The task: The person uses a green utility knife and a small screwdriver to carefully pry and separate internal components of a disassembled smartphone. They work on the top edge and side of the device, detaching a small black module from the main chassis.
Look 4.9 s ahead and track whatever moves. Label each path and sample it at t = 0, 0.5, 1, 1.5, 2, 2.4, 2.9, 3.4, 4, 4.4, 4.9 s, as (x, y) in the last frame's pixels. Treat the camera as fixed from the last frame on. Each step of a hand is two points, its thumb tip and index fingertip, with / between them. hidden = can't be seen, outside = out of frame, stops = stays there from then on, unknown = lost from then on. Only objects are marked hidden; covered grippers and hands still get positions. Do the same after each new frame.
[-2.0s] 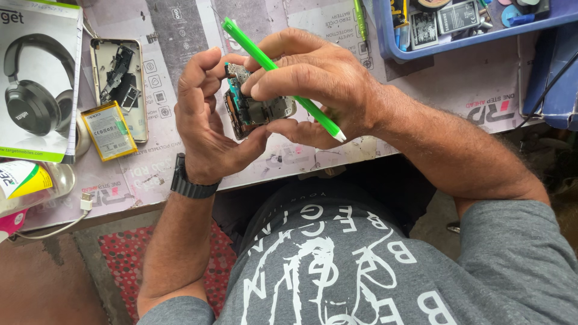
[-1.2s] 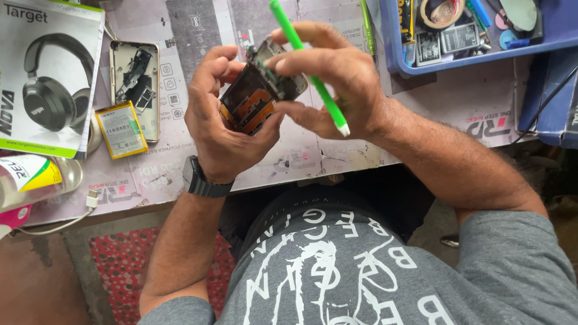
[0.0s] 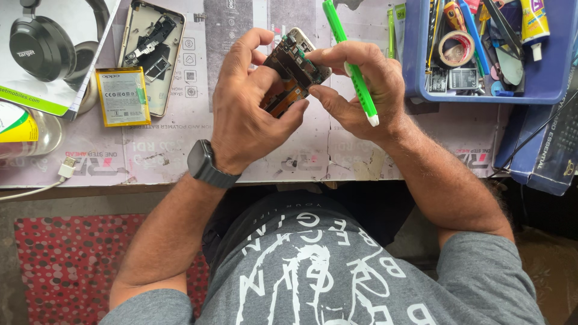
green utility knife: (350, 61) (350, 61) (351, 62) (339, 54) (327, 51) (329, 49) outside (365, 32) (368, 44) (363, 52) (355, 57)
smartphone chassis with orange flex cables: (284, 79) (282, 85) (280, 97) (276, 97) (273, 98) (272, 96) (276, 85) (283, 70) (288, 68) (289, 69) (287, 73)
small black and teal circuit board: (293, 61) (294, 65) (291, 73) (289, 77) (285, 81) (280, 80) (276, 77) (278, 79) (275, 84) stops
left hand: (304, 105)/(284, 83) (278, 77)/(282, 41) (282, 88)/(295, 60) (273, 84)/(292, 77) (272, 89)/(292, 79) (277, 98)/(288, 87) (274, 95)/(284, 82) (272, 87)/(278, 72) (275, 91)/(280, 74) (276, 93)/(281, 73) (274, 93)/(278, 77)
right hand: (310, 92)/(328, 55) (308, 95)/(322, 59) (309, 100)/(319, 63) (318, 94)/(324, 61) (321, 92)/(324, 61) (321, 87)/(327, 59) (382, 80)/(364, 46) (343, 109)/(348, 82) (339, 114)/(344, 80) (333, 116)/(337, 84) (332, 121)/(332, 87)

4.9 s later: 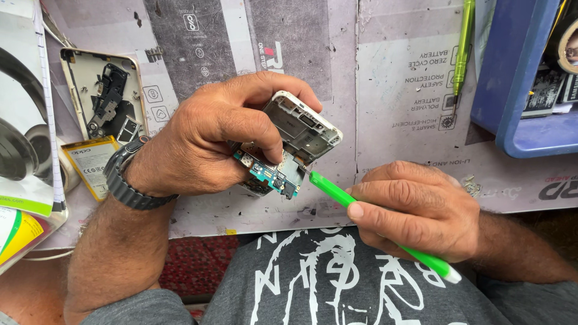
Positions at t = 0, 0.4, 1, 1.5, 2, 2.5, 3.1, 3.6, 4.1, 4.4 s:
green utility knife: (383, 226) (370, 222) (363, 220) (365, 222) (392, 223) (415, 275) (364, 262) stops
smartphone chassis with orange flex cables: (289, 141) (284, 139) (285, 138) (284, 140) (283, 141) (269, 165) (268, 183) (263, 204) (266, 217) (262, 221)
small black and teal circuit board: (271, 170) (268, 167) (270, 166) (269, 168) (262, 166) (262, 159) (275, 159) (285, 154) (300, 152) (322, 133)
left hand: (273, 170)/(272, 165) (274, 168)/(271, 160) (277, 170)/(269, 161) (273, 169)/(270, 162) (267, 171)/(266, 162) (263, 172)/(258, 166) (268, 173)/(266, 166) (285, 177)/(289, 164) (232, 199)/(301, 103) (199, 202)/(296, 107)
right hand: (351, 226)/(350, 202) (344, 227)/(341, 202) (341, 216)/(335, 203) (348, 222)/(342, 205) (359, 200)/(372, 186) (377, 237)/(394, 222) (355, 173)/(355, 172) (322, 169)/(318, 148) (342, 150)/(355, 136) (368, 152)/(384, 126)

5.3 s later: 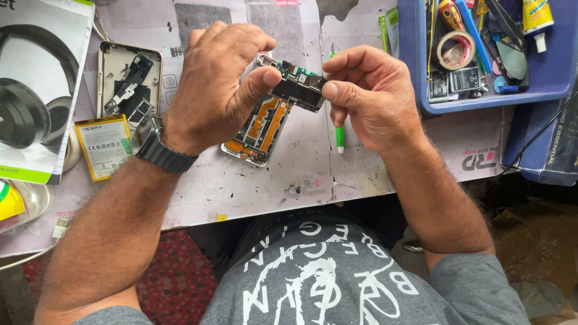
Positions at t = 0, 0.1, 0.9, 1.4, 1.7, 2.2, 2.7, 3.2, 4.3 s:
smartphone chassis with orange flex cables: (263, 116) (263, 116) (263, 116) (263, 116) (263, 116) (246, 109) (266, 64) (261, 22) (261, 22)
small black and teal circuit board: (297, 87) (297, 90) (289, 94) (280, 88) (226, 31) outside (218, 15) (208, 16) (270, 82)
left hand: (276, 81)/(275, 48) (278, 78)/(279, 54) (272, 85)/(280, 61) (263, 71)/(271, 47) (192, 16)/(202, 28) outside outside outside/(176, 3) (254, 68)/(255, 50)
right hand: (331, 85)/(330, 67) (329, 88)/(327, 70) (325, 101)/(318, 85) (323, 98)/(321, 79) (318, 77)/(332, 66) (254, 171)/(246, 69) (269, 121)/(263, 20) (310, 63)/outside (297, 94)/(281, 72)

